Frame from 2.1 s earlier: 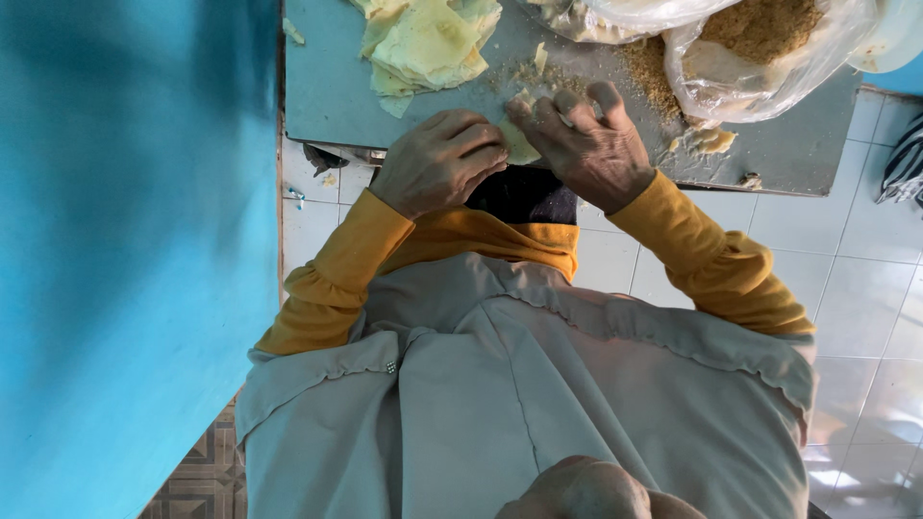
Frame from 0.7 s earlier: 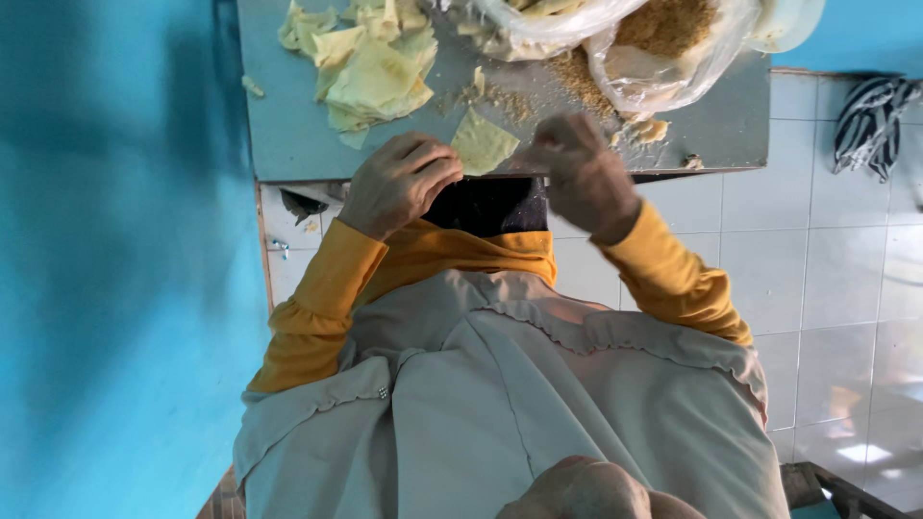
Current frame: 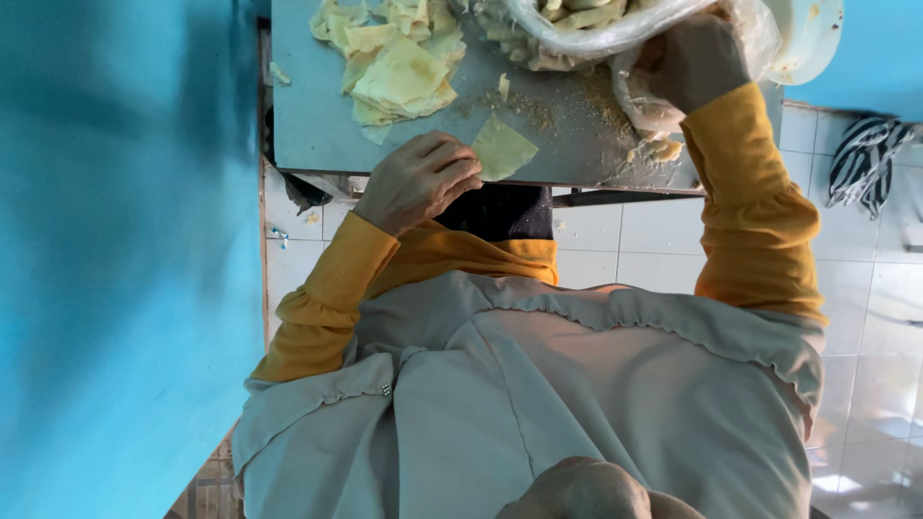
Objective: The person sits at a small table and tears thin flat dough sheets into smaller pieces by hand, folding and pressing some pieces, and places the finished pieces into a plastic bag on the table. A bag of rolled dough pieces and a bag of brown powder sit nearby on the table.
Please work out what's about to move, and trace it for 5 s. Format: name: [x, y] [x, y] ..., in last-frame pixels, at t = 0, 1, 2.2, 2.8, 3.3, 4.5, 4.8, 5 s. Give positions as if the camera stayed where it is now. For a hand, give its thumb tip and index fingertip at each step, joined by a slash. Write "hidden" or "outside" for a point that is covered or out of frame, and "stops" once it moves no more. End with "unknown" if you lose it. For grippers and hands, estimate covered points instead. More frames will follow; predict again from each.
thin pale yellow dough sheet: [500, 148] [496, 147] [494, 138] [491, 138] [490, 129] hidden hidden hidden
left hand: [476, 185]/[473, 171] [472, 174]/[474, 165] [484, 153]/[483, 140] [484, 141]/[476, 131] [480, 146]/[471, 134] [383, 83]/[376, 32] [363, 78]/[359, 36] [384, 83]/[362, 38]
right hand: [631, 57]/[646, 50] [532, 141]/[525, 128] [492, 133]/[497, 108] [495, 134]/[494, 90] [501, 130]/[495, 100] [508, 96]/[499, 64] outside [439, 86]/[423, 45]

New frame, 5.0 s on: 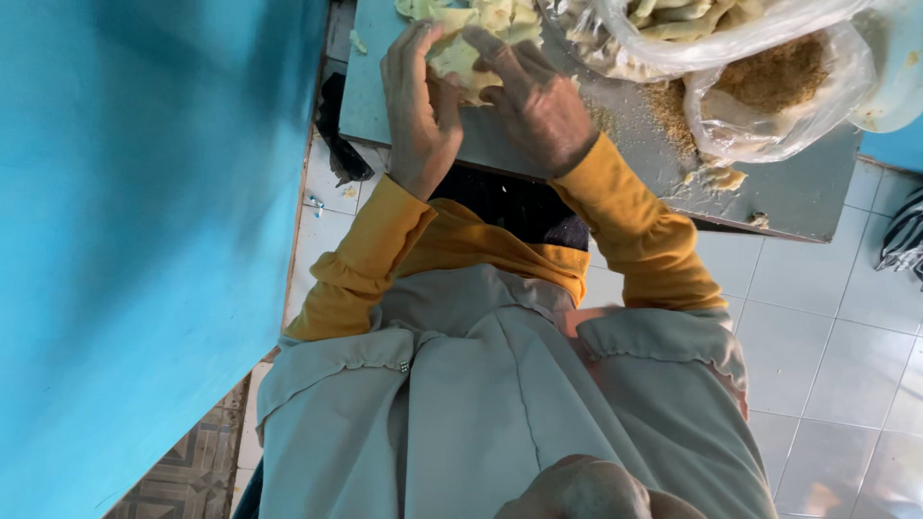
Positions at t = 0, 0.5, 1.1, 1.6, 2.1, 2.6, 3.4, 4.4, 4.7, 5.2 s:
thin pale yellow dough sheet: [456, 58] [462, 54] [540, 92] [547, 147] [541, 152] [536, 150] stops
left hand: [450, 73]/[438, 28] [475, 78]/[450, 19] [466, 82]/[460, 33] [515, 188]/[512, 169] [510, 189]/[509, 171] [510, 182]/[512, 169] [512, 173]/[494, 136] [512, 177]/[496, 145] [513, 170]/[501, 148] [511, 157]/[501, 152]
right hand: [501, 84]/[493, 42] [490, 69]/[481, 22] [584, 108]/[584, 86] [684, 193]/[667, 166] [711, 224]/[686, 191] [569, 148]/[530, 127] [567, 150]/[538, 129] [721, 61]/[720, 49] [665, 110]/[684, 98] [562, 158]/[558, 149]

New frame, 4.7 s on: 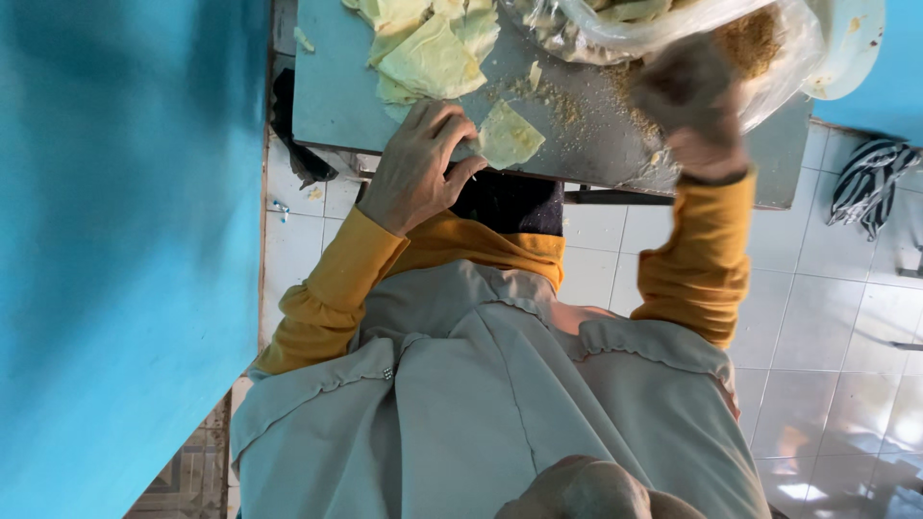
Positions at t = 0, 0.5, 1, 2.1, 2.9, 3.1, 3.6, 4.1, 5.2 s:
thin pale yellow dough sheet: [508, 136] [502, 132] [507, 132] [502, 129] [495, 125] [500, 128] [493, 121] stops
left hand: [481, 161]/[467, 138] [478, 146]/[468, 142] [481, 147]/[485, 130] [482, 163]/[497, 138] [484, 155]/[493, 138] [490, 154]/[492, 140] [483, 143]/[486, 137] [475, 146]/[482, 131] [475, 145]/[483, 123]
right hand: [629, 89]/[647, 76] [530, 144]/[526, 136] [545, 122]/[537, 101] [544, 135]/[527, 105] [513, 131]/[508, 81] [517, 148]/[517, 94] [501, 131]/[495, 81] [506, 135]/[498, 91] [512, 130]/[508, 95]

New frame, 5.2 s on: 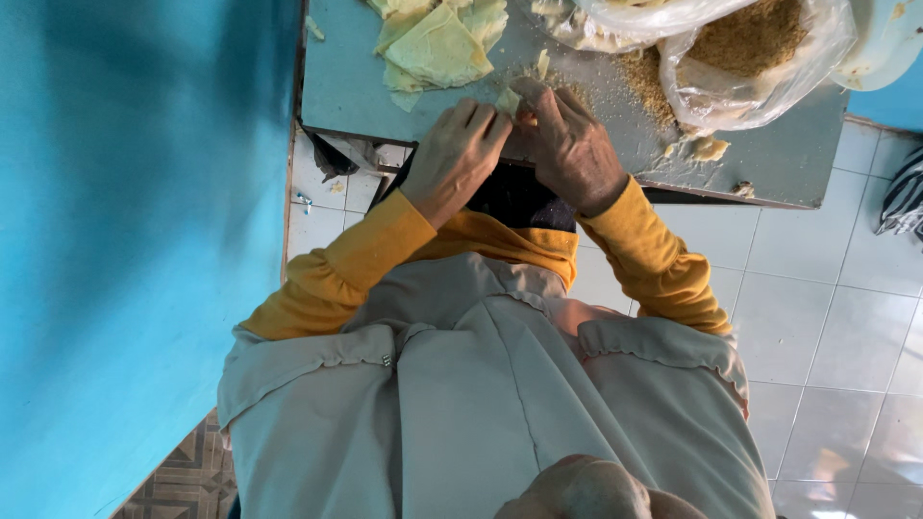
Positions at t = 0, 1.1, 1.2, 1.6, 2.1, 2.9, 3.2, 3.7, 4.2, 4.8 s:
thin pale yellow dough sheet: [437, 48] [437, 48] [437, 48] [414, 35] [438, 23] [494, 89] [502, 86] [508, 113] [462, 67] [452, 66]
thin pale yellow dough sheet: hidden hidden hidden hidden hidden hidden hidden hidden [555, 98] [513, 1]
left hand: [491, 139]/[499, 117] [404, 67]/[399, 14] [408, 69]/[394, 14] [418, 70]/[391, 11] [447, 58]/outside [482, 88]/[490, 79] [502, 109]/[503, 93] [496, 113]/[497, 94] [429, 65]/[427, 54] [425, 63]/[433, 55]
right hand: [528, 123]/[523, 87] [672, 3]/outside outside [451, 57]/[444, 31] [475, 20]/outside [523, 102]/[539, 66] [523, 113]/[544, 75] [531, 109]/[556, 66] [581, 95]/[591, 55] outside

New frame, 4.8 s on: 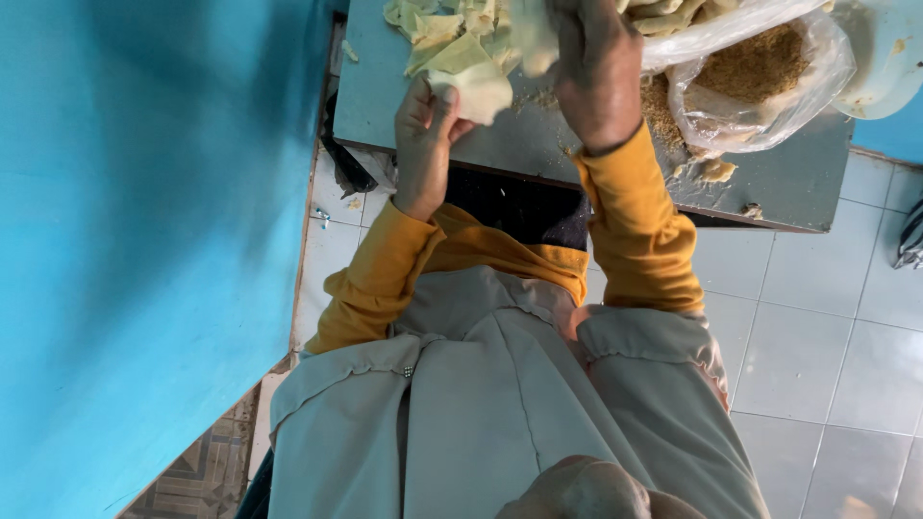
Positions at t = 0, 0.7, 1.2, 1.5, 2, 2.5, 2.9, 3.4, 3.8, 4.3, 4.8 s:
thin pale yellow dough sheet: [475, 92] [533, 140] [524, 155] [523, 156] [526, 157] [527, 160] [525, 151] stops
left hand: [449, 89]/[456, 82] [510, 183]/[507, 151] [494, 184]/[497, 166] [494, 185]/[499, 168] [497, 182]/[503, 170] [504, 184]/[510, 170] [502, 176]/[506, 164] [500, 181]/[507, 167] [504, 180]/[505, 163] [503, 168]/[486, 157] [506, 167]/[492, 160]
right hand: [568, 17]/[562, 1] [597, 138]/[595, 94] [710, 222]/[689, 180] [703, 221]/[672, 192] [547, 167]/[524, 132] [552, 168]/[526, 128] [554, 160]/[545, 158] [744, 67]/[729, 62] [708, 45]/[699, 43] [593, 126]/[608, 113] [570, 145]/[567, 139]

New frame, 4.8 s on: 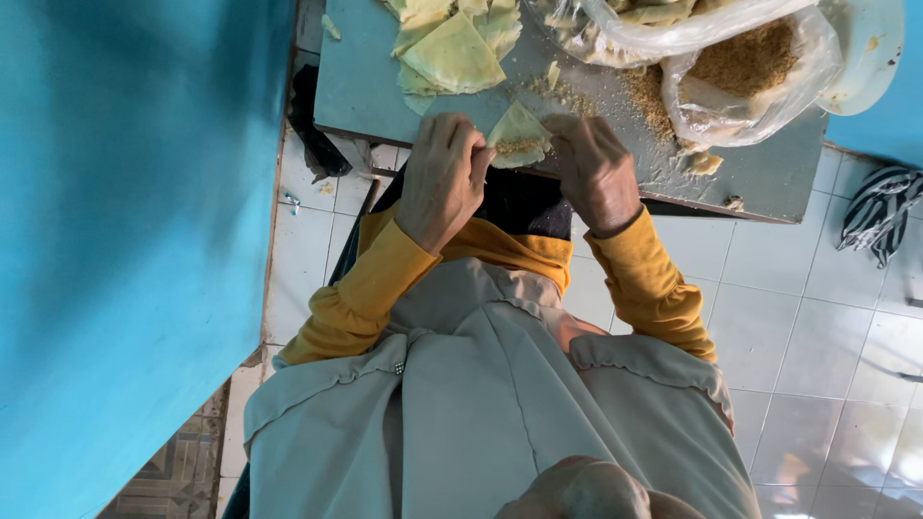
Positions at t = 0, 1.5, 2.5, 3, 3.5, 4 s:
thin pale yellow dough sheet: [518, 137] [515, 123] [512, 116] [509, 130] [513, 116] hidden
left hand: [490, 153]/[476, 147] [498, 161]/[506, 139] [488, 122]/[493, 104] [490, 155]/[497, 132] [514, 131]/[494, 60] [418, 79]/[423, 20]
right hand: [555, 132]/[553, 126] [538, 143]/[533, 117] [528, 98]/[527, 66] [523, 139]/[523, 102] [556, 130]/[533, 68] outside

